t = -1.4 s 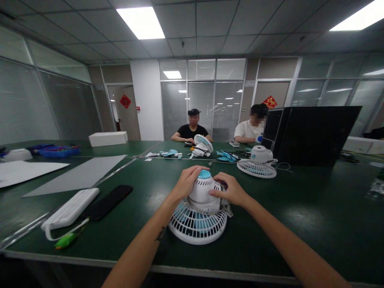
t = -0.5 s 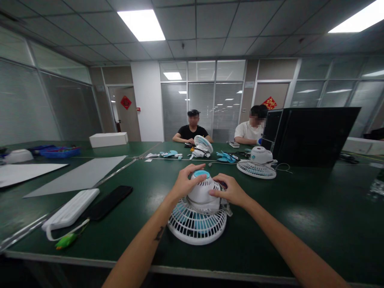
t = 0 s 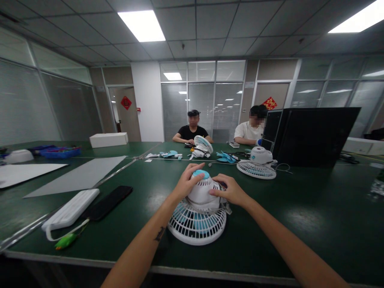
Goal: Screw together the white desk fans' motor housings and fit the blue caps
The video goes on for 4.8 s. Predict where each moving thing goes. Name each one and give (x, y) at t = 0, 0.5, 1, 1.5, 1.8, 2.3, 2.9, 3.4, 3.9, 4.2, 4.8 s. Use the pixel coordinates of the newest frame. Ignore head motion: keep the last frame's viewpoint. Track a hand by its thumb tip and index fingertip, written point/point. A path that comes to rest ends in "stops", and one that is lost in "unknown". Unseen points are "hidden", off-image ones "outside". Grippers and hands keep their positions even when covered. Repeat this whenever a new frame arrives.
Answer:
left hand: (203, 175)/(206, 165) (201, 174)/(204, 164) (205, 176)/(205, 164) (199, 175)/(207, 167) (203, 174)/(208, 169) (201, 176)/(209, 172) (198, 174)/(208, 174) (202, 176)/(206, 172) (206, 177)/(208, 169) stops

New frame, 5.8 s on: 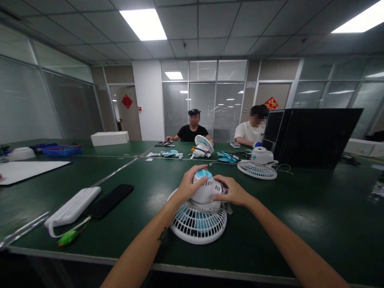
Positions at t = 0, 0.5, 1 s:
right hand: (211, 199)/(210, 184) (231, 181)/(227, 179) (236, 203)/(230, 200)

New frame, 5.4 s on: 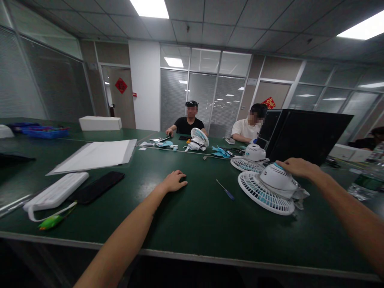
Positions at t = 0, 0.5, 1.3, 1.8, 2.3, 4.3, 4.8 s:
white desk fan with blue blades: (270, 189) (268, 187) (268, 187) (268, 187) (269, 185) (255, 167) (254, 166)
round blue cap: (280, 163) (285, 161) (267, 221) stops
right hand: (275, 164)/(282, 171) (284, 157)/(289, 166) (264, 217)/(264, 221) (227, 196)/(225, 187) (233, 174)/(236, 170) (272, 169)/(269, 171) (271, 169)/(270, 174)

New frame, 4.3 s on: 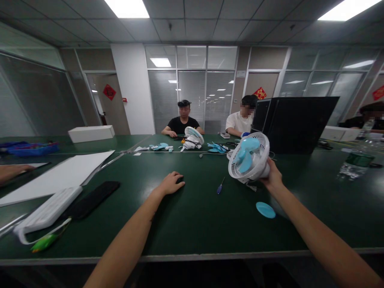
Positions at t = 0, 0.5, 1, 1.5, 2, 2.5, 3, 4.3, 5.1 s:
white desk fan with blue blades: (250, 158) (249, 158) (263, 140) (191, 177) (193, 183) stops
small blue-handled screwdriver: (221, 186) (221, 186) (221, 186) (221, 186) (221, 186) (221, 186) (221, 186) (221, 186) (227, 164)
left hand: (184, 183)/(184, 177) (184, 183)/(184, 177) (184, 183)/(184, 178) (169, 160)/(172, 161) (186, 169)/(186, 163) (194, 180)/(190, 164) stops
right hand: (266, 158)/(264, 161) (265, 159)/(265, 164) (271, 142)/(260, 140) (192, 167)/(194, 151) (206, 156)/(207, 150) (244, 182)/(245, 177) (244, 184)/(242, 182) (199, 155)/(197, 158) (223, 168)/(224, 166)

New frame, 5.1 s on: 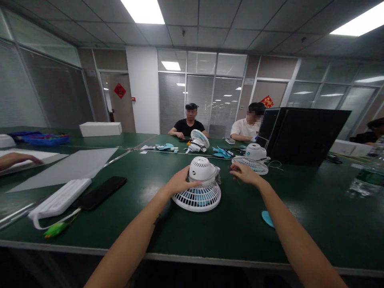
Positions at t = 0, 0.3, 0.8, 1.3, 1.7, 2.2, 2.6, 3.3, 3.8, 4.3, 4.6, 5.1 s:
white desk fan with blue blades: (198, 186) (198, 185) (198, 187) (198, 187) (198, 186) (198, 198) (200, 199) (201, 194) stops
small blue-handled screwdriver: (234, 170) (229, 140) (213, 141) (213, 142) (212, 142) (211, 146) (218, 147) (213, 145) stops
left hand: (202, 184)/(197, 166) (202, 184)/(198, 166) (201, 184)/(198, 166) (202, 184)/(197, 165) (201, 183)/(197, 166) (198, 196)/(201, 172) (207, 181)/(205, 161) (211, 178)/(210, 167) (211, 163)/(210, 164) (210, 165)/(211, 165) stops
right hand: (229, 173)/(230, 172) (225, 136)/(226, 136) (212, 138)/(212, 136) (211, 139)/(212, 137) (209, 139)/(210, 138) (207, 144)/(208, 143) (213, 147)/(219, 146) (211, 142)/(207, 134) (210, 140)/(211, 137) (210, 138)/(211, 135) stops

